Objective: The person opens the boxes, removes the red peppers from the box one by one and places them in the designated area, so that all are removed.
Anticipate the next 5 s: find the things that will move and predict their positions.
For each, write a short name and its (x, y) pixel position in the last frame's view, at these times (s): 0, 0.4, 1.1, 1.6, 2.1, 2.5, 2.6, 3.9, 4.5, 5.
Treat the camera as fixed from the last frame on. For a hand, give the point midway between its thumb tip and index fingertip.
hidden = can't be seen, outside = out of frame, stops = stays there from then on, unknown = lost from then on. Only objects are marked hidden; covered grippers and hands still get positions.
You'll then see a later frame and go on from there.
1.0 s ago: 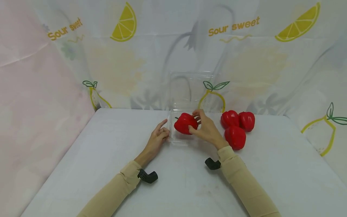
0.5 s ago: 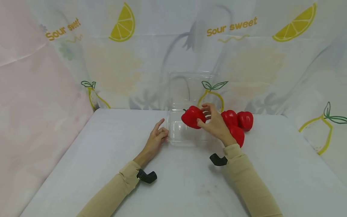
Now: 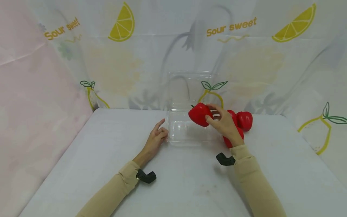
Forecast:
red bell pepper: (200, 115) (209, 114) (219, 116) (226, 116) (234, 116) (238, 117) (239, 117) (250, 125) (253, 130) (254, 133)
right hand: (204, 112) (213, 111) (224, 113) (231, 113) (240, 114) (246, 115) (247, 116) (258, 124) (260, 129) (261, 132)

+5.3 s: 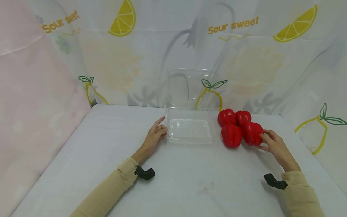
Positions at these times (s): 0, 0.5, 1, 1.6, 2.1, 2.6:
right hand: (258, 132) (257, 135) (255, 135) (254, 137) (257, 134) (254, 123)

